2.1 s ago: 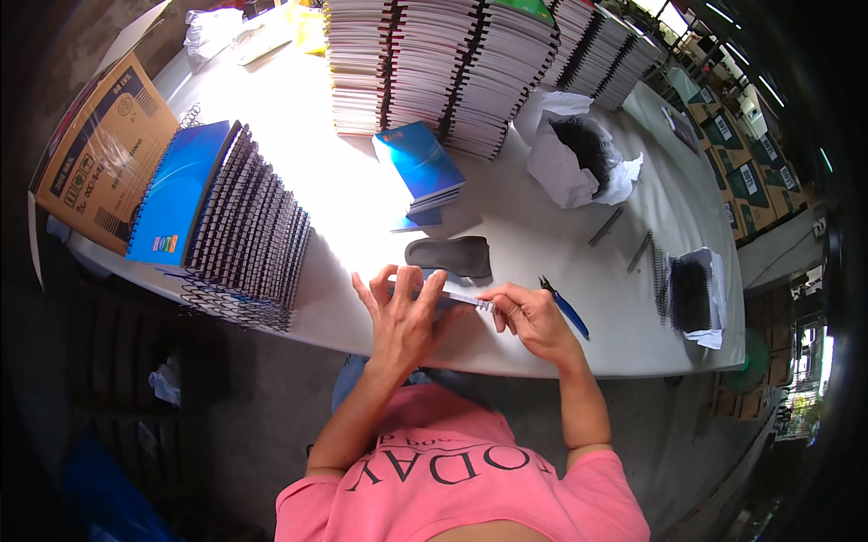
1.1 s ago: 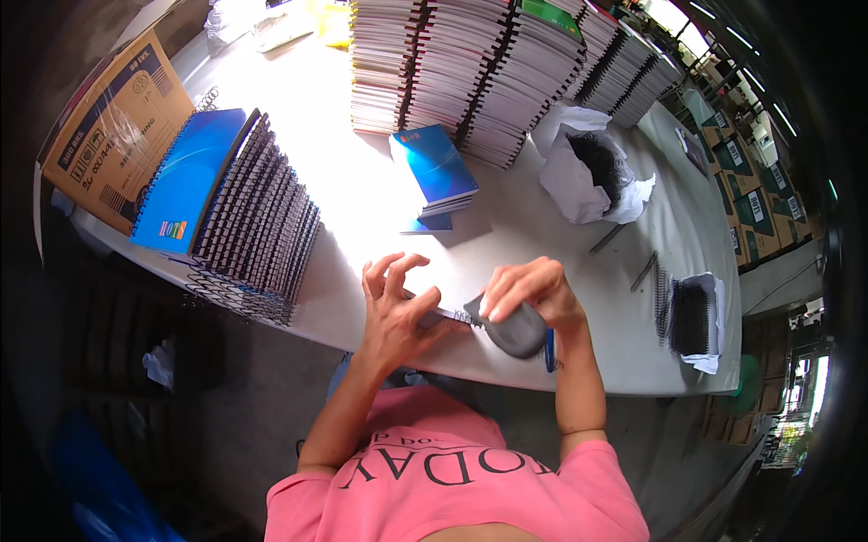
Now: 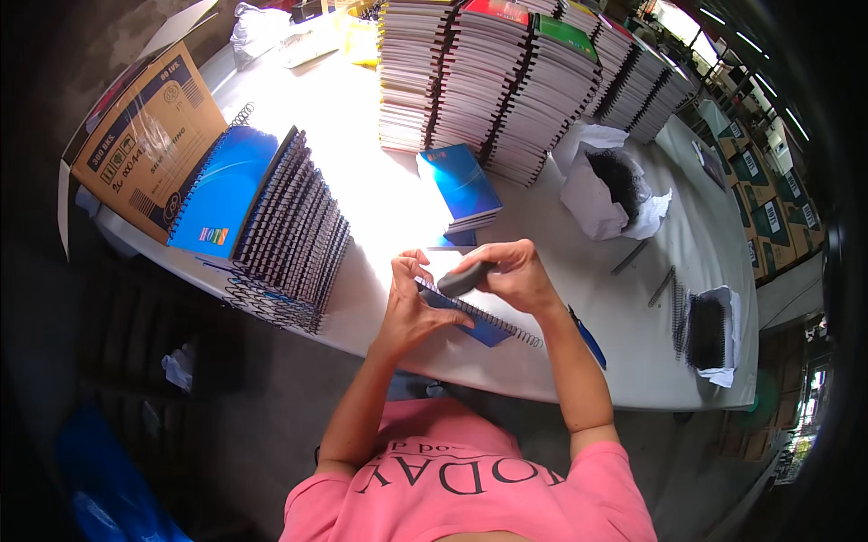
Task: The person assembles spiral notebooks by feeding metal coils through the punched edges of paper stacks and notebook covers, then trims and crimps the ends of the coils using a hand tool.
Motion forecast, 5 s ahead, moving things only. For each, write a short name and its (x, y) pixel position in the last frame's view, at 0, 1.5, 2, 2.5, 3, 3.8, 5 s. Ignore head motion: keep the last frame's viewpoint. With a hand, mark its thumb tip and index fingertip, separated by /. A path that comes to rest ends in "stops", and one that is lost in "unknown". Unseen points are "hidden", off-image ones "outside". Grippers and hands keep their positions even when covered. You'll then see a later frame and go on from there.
dark gray rubber pad: (465, 279) (503, 255) stops
blue-handled cutting pliers: (587, 337) (465, 340) (595, 339) stops
blue notebook: (465, 317) (459, 281) (460, 282) (349, 9) (227, 182) stops
blue notebook: (458, 183) (458, 183) (458, 183) (458, 183) (458, 183) (465, 180) (504, 319)
metal spiral coil: (486, 317) (475, 263) (476, 239) outside (238, 186) stops
left hand: (474, 319)/(423, 266) (441, 292)/(368, 256) (370, 315)/(352, 279) (170, 236)/(151, 211) (190, 242)/(176, 196) (218, 250)/(191, 202) (450, 182)/(436, 147)
right hand: (472, 279)/(452, 263) (490, 339)/(474, 315) (506, 302)/(526, 242) outside (398, 70)/(385, 42) (480, 189)/(497, 180) (527, 324)/(538, 314)

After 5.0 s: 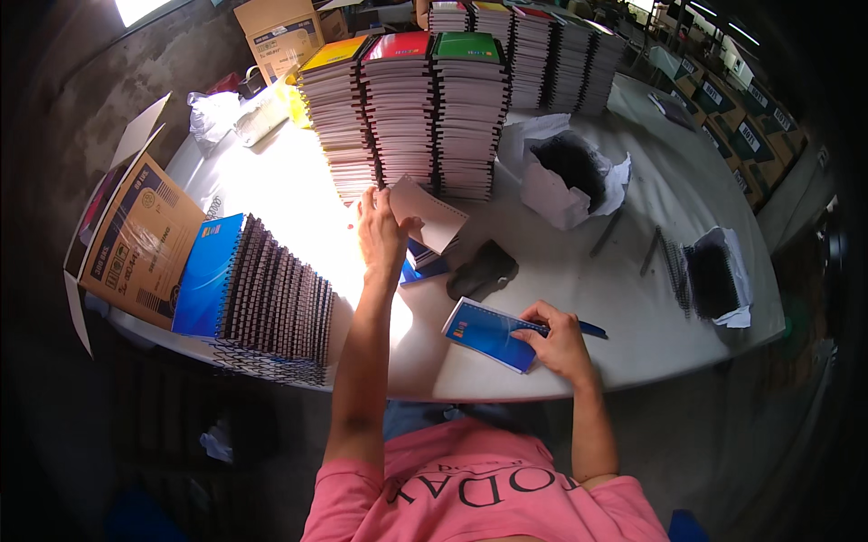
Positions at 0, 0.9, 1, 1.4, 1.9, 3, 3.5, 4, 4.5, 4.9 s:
dark gray rubber pad: (481, 272) (481, 272) (481, 272) (481, 272) (481, 272) (481, 272) (481, 272) (481, 272) (569, 318) (537, 335)
blue notebook: (491, 335) (466, 333) (457, 332) (450, 351) (464, 356) (443, 346) (443, 342) (457, 337) (460, 345) (465, 343)
metal spiral coil: (605, 234) (605, 234) (605, 234) (622, 227) (639, 220) (522, 331) (508, 339) (521, 339) (531, 351) (499, 344)
left hand: (412, 221)/(390, 193) (422, 340)/(416, 319) (429, 355)/(393, 313) (470, 354)/(477, 325) (509, 356)/(473, 343) (495, 342)/(456, 333) (491, 339)/(461, 330) (486, 347)/(459, 317) (493, 351)/(450, 332) (490, 351)/(448, 332)
right hand: (515, 334)/(523, 322) (497, 337)/(504, 325) (491, 341)/(491, 329) (586, 277)/(595, 239) (631, 230)/(634, 215) (522, 327)/(509, 320) (502, 343)/(485, 325) (517, 337)/(498, 321) (523, 317)/(510, 310) (513, 322)/(495, 319)

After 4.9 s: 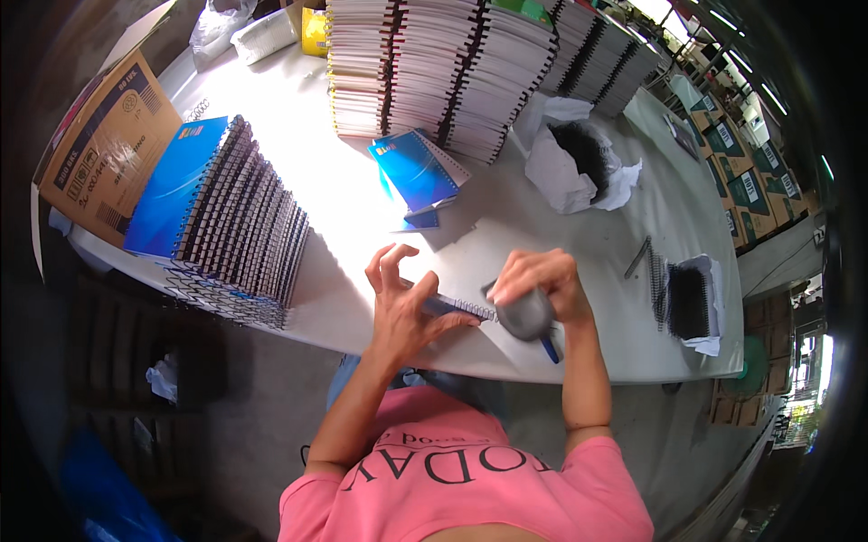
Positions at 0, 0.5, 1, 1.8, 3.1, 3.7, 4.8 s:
dark gray rubber pad: (522, 312) (478, 308) (466, 277) (456, 297) (454, 248) (486, 274) (410, 238)
blue notebook: (448, 306) (435, 299) (454, 305) (445, 299) (455, 281) (456, 318) (444, 292)
metal spiral coil: (481, 313) (504, 331) (499, 313) (501, 330) (481, 266) (478, 310) (468, 286)
left hand: (471, 319)/(431, 291) (463, 318)/(413, 270) (462, 315)/(419, 273) (459, 305)/(408, 259) (433, 279)/(413, 258) (422, 296)/(424, 269) (424, 288)/(420, 279)
right hand: (501, 293)/(484, 286) (481, 296)/(468, 287) (479, 288)/(464, 280) (459, 285)/(449, 277) (460, 288)/(471, 241) (491, 283)/(482, 263) (448, 294)/(444, 273)

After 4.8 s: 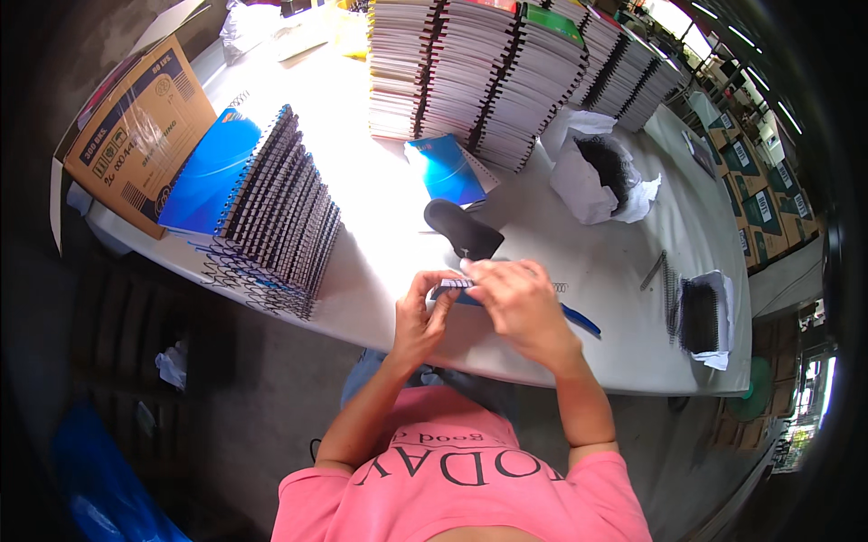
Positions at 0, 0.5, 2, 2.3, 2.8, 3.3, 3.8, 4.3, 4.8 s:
blue notebook: (469, 293) (467, 290) (466, 297) (469, 298) (468, 305) (460, 304) (458, 309) (461, 310) (474, 287)
metal spiral coil: (499, 285) (499, 276) (500, 287) (462, 286) (488, 292) (477, 294) (453, 297) (471, 300) (487, 270)
right hand: (475, 294)/(472, 274) (467, 296)/(469, 271) (450, 351)/(461, 264) (460, 296)/(459, 279) (466, 303)/(466, 282) (463, 306)/(463, 266) (463, 312)/(449, 282) (461, 305)/(464, 275) (546, 311)/(576, 258)

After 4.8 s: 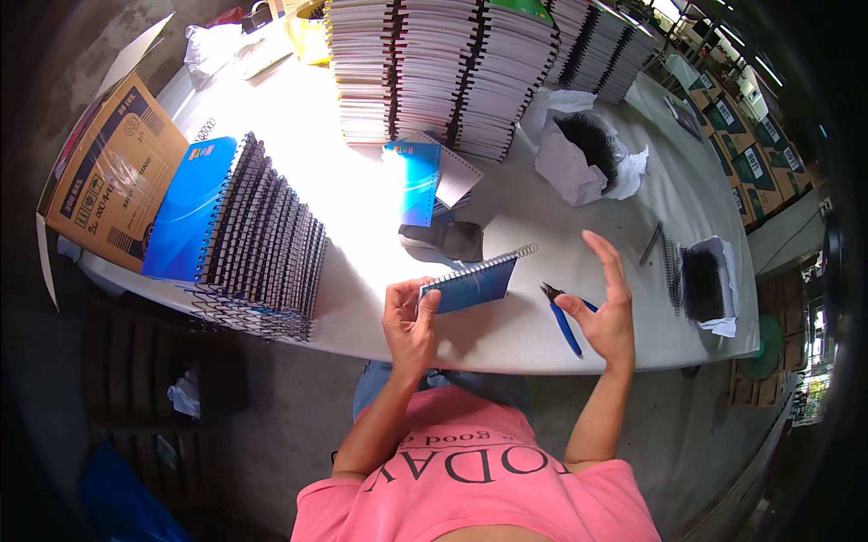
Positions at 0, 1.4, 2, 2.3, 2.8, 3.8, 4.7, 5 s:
blue-handled cutting pliers: (564, 310) (502, 340) (590, 315) stops
blue notebook: (469, 286) (483, 269) (462, 294) (232, 243) (193, 198) stops
blue notebook: (416, 182) (416, 182) (416, 182) (416, 182) (427, 202) (446, 240) (466, 292) (456, 298)
metal spiral coil: (480, 267) (489, 266) (462, 263) (196, 215) (163, 190) stops
metal spiral coil: (650, 244) (650, 244) (650, 244) (650, 244) (650, 244) (650, 244) (662, 225) (594, 261)
left hand: (436, 293)/(429, 282) (476, 304)/(457, 309) (420, 303)/(374, 295) (208, 307)/(145, 321) (126, 298)/(131, 247) (437, 248)/(385, 221) (511, 306)/(478, 279) (502, 314)/(467, 289)
right hand: (545, 303)/(570, 245) (503, 352)/(490, 331) (518, 316)/(537, 258) (371, 144)/(374, 80) (327, 119)/(330, 97) (511, 267)/(498, 250) (655, 238)/(664, 224) (597, 266)/(590, 252)

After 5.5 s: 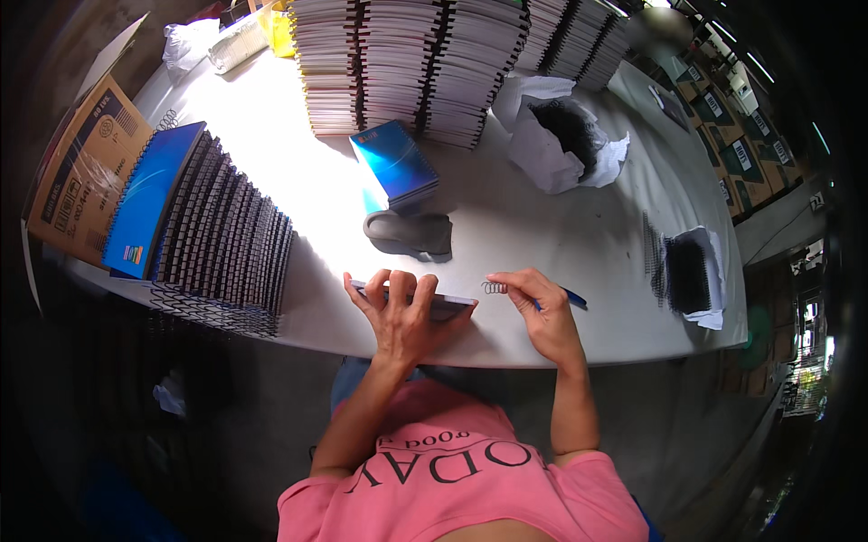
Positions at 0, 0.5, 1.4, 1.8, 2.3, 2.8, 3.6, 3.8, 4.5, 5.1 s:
dark gray rubber pad: (408, 234) (408, 234) (408, 234) (402, 235) (497, 302) (503, 297) (431, 270) (417, 273) (469, 236) (469, 236)
blue-handled cutting pliers: (570, 297) (570, 297) (570, 297) (570, 297) (570, 297) (570, 297) (570, 297) (570, 297) (567, 300) (451, 331)
blue notebook: (415, 301) (416, 297) (423, 299) (434, 308) (435, 308) (435, 307) (439, 305) (437, 309) (445, 279) (439, 262)
metal spiral coil: (505, 289) (495, 299) (506, 307) (512, 327) (522, 338) (509, 327) (474, 314) (464, 312) (455, 269) (439, 258)
left hand: (467, 305)/(432, 291) (465, 304)/(431, 284) (461, 312)/(437, 274) (463, 317)/(420, 292) (465, 315)/(417, 294) (466, 319)/(414, 292) (458, 317)/(389, 271) (454, 308)/(386, 270) (432, 282)/(409, 271) (424, 282)/(408, 267)
right hand: (509, 290)/(493, 278) (508, 300)/(476, 290) (499, 310)/(486, 289) (440, 252)/(416, 225) (496, 309)/(494, 295) (487, 285)/(475, 273) (443, 279)/(433, 266) (440, 274)/(425, 263) (556, 319)/(577, 291) (460, 345)/(456, 303)

